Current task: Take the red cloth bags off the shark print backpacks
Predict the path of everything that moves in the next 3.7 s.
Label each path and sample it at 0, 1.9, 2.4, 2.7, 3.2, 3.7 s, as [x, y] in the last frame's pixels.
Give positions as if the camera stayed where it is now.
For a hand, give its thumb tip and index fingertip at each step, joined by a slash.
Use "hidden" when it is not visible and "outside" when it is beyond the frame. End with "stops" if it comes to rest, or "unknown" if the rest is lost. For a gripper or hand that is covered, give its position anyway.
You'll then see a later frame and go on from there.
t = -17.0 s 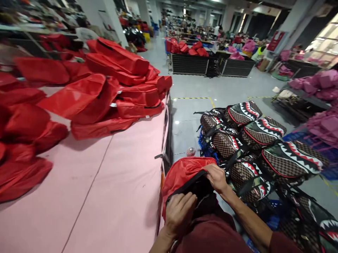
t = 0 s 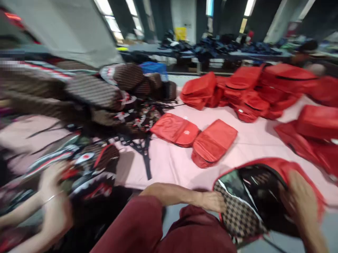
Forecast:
shark print backpack with red cloth: [264, 200] outside outside outside outside outside
left hand: [226, 212]/[224, 215] outside outside outside outside/[331, 241] [306, 228]/[293, 220]

